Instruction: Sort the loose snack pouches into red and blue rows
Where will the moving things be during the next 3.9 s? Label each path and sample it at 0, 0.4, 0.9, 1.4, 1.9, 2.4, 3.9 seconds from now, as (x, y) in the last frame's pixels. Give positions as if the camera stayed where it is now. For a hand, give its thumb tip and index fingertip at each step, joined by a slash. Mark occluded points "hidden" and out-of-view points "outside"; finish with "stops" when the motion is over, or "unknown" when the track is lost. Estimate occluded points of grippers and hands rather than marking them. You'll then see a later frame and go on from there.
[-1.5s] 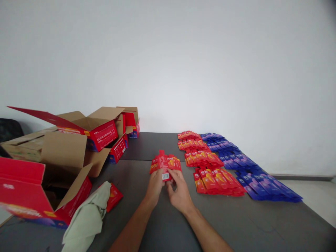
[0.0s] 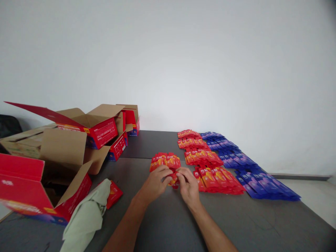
red snack pouch: (173, 178) (171, 184) (167, 186) (169, 190) (170, 188) (170, 174) (163, 181)
left hand: (172, 177)/(175, 177) (165, 175)/(169, 177) (169, 175)/(167, 167) (172, 175)/(168, 170) (172, 171)/(168, 169) (169, 172)/(163, 167) (160, 166)/(158, 169)
right hand: (179, 174)/(176, 175) (176, 174)/(174, 176) (173, 178)/(173, 178) (175, 176)/(179, 172) (176, 174)/(177, 178) (179, 171)/(179, 168) (165, 183)/(168, 185)

